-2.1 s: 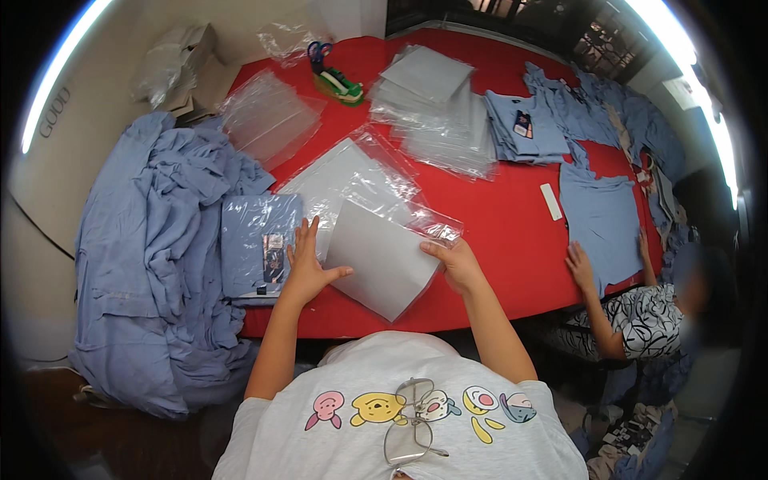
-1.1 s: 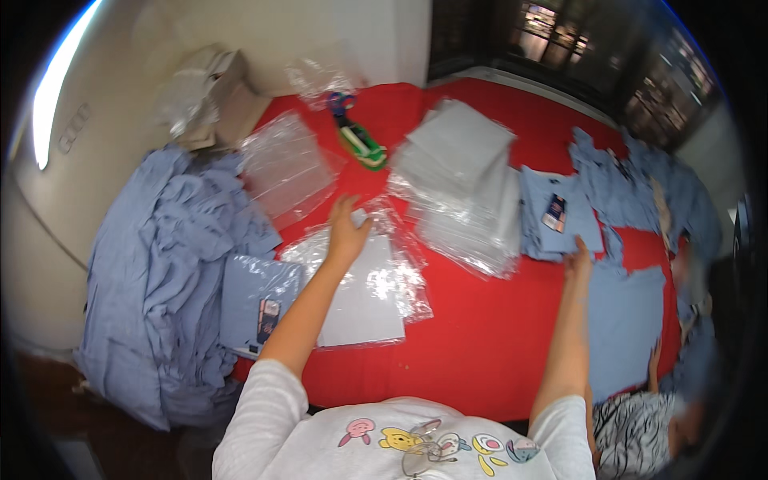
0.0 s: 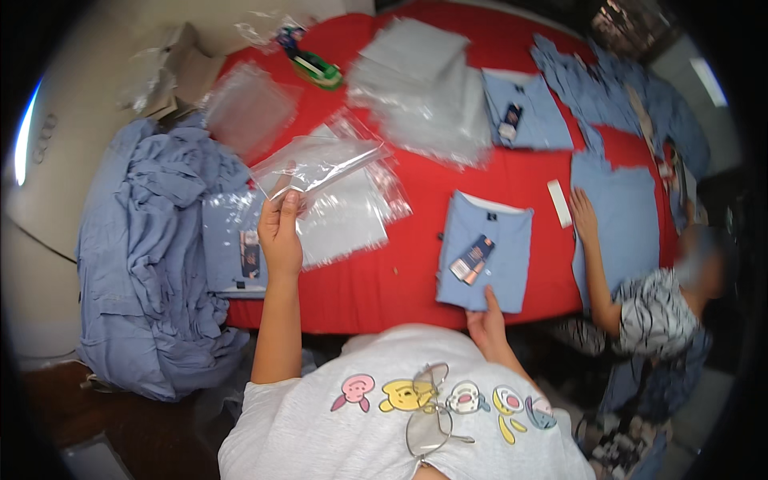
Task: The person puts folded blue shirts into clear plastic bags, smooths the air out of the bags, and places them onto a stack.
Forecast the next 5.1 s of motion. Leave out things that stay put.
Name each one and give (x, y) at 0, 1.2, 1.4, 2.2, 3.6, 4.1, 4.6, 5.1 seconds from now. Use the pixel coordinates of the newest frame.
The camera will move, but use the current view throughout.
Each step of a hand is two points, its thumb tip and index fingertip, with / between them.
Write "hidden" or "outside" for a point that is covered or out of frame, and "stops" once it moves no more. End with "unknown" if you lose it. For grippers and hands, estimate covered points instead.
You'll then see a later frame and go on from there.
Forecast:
folded blue shirt with tags: (485, 253) (498, 301) stops
clear plastic bag: (318, 168) (469, 344) (490, 347) (516, 342) (475, 385) (471, 385) (479, 373) (480, 374)
left hand: (291, 196)/(295, 186) (455, 345)/(444, 333) (439, 368)/(433, 338) (510, 337)/(503, 333) (486, 367)/(482, 355) (446, 378)/(453, 369) (468, 380)/(467, 374) (446, 390)/(462, 369)
right hand: (490, 283)/(486, 277) (497, 345)/(498, 338) (511, 340)/(511, 334) (555, 346)/(565, 348) (477, 388)/(479, 380) (499, 383)/(498, 381) (500, 357)/(486, 350) (501, 366)/(500, 365)

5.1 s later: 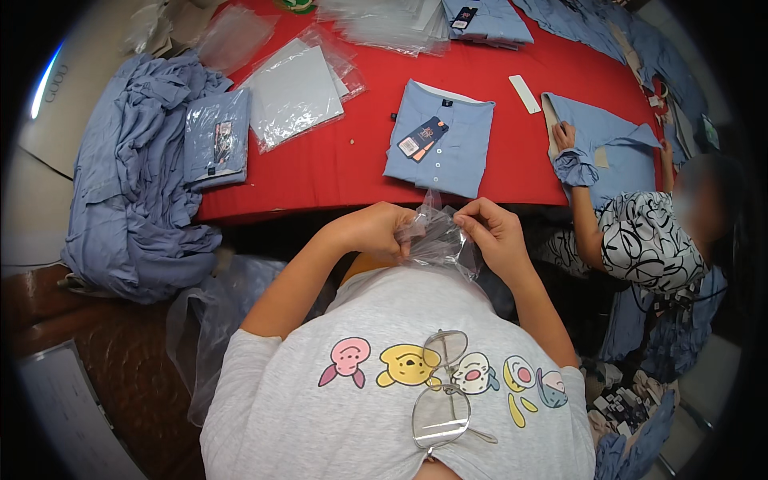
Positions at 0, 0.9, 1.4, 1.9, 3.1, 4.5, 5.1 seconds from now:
clear plastic bag: (438, 236) (446, 220) (450, 219) (440, 210) (453, 243) (434, 219) (434, 207)
left hand: (401, 259)/(420, 238) (424, 241)/(430, 226) (426, 238)/(430, 223) (404, 239)/(402, 210) (437, 255)/(438, 236) (389, 190)/(385, 187) (395, 170)/(394, 164)
right hand: (459, 221)/(459, 221) (485, 183)/(468, 180) (491, 203)/(485, 206) (489, 210)/(496, 207) (467, 234)/(461, 232) (475, 189)/(475, 184) (480, 175)/(480, 170)

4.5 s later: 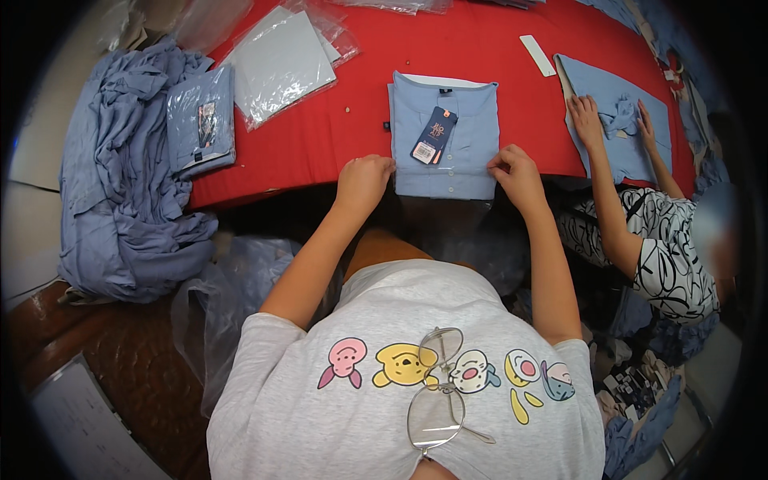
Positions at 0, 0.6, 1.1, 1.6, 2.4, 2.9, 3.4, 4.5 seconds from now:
folded blue shirt with tags: (444, 137) (453, 120) (459, 113) (457, 77) (451, 67) (459, 48) (442, 58) (438, 82)
clear plastic bag: (444, 204) (445, 190) (448, 193) (450, 186) (450, 188) (450, 184) (449, 178) (452, 185)
left hand: (393, 170)/(389, 166) (400, 146)/(400, 139) (407, 145)/(400, 140) (407, 142)/(397, 138) (432, 134)/(431, 128) (424, 157)/(424, 151) (412, 144)/(410, 140) (420, 143)/(416, 138)
right hand: (494, 172)/(494, 166) (500, 155)/(500, 150) (509, 164)/(514, 162) (510, 157)/(512, 153) (512, 188)/(515, 184) (468, 131)/(461, 108) (452, 146)/(444, 131) (493, 150)/(493, 144)

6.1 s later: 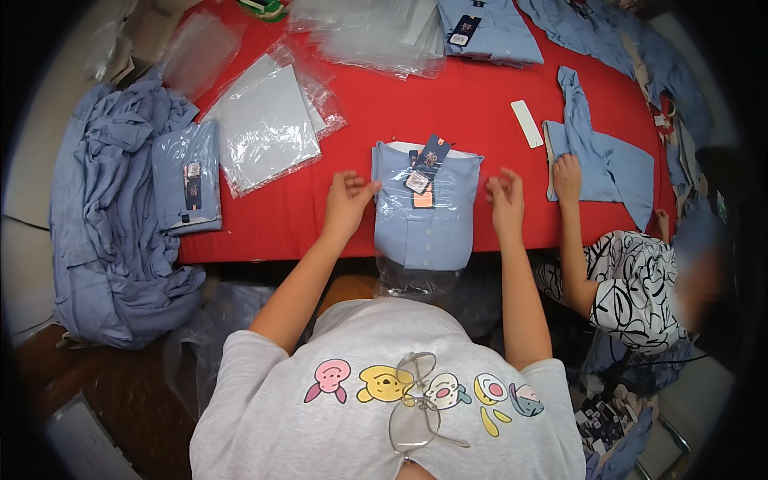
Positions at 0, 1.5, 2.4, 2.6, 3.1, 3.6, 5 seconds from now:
folded blue shirt with tags: (425, 206) (436, 187) (433, 170) (433, 169) (428, 170) (438, 168) (445, 173)
clear plastic bag: (421, 238) (421, 136) (419, 129) (418, 125) (425, 138) (438, 158) (445, 179)
left hand: (373, 185)/(354, 172) (422, 226)/(432, 201) (439, 215)/(433, 203) (441, 211)/(432, 200) (431, 203)/(443, 190) (424, 219)/(448, 193) (415, 156)/(427, 129)
right hand: (492, 180)/(495, 171) (430, 257)/(427, 250) (466, 217)/(459, 219) (452, 206)/(446, 208) (431, 228)/(423, 236) (422, 247)/(412, 254) (403, 192)/(429, 155)

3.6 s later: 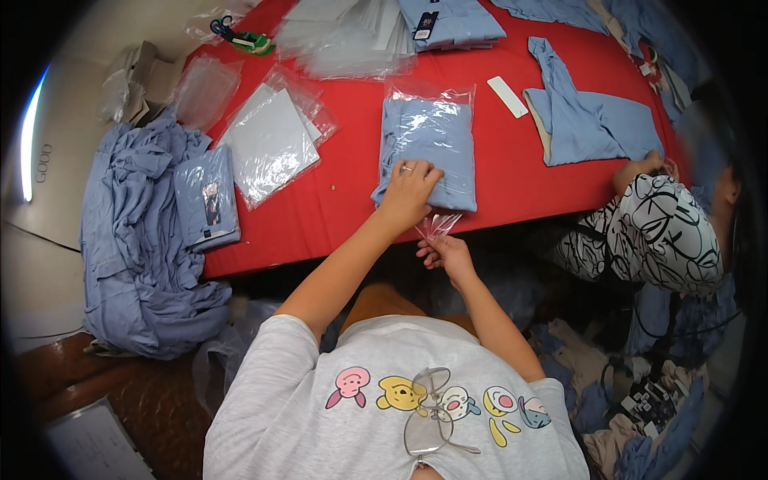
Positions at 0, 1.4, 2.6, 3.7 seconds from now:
clear plastic bag: (427, 146) (438, 164) stops
left hand: (425, 206)/(440, 175) (406, 148)/(412, 122) (460, 146)/(456, 116) (399, 126)/(391, 114)
right hand: (430, 235)/(422, 244) (402, 184)/(419, 145) (441, 233)/(456, 195) (413, 188)/(433, 153)

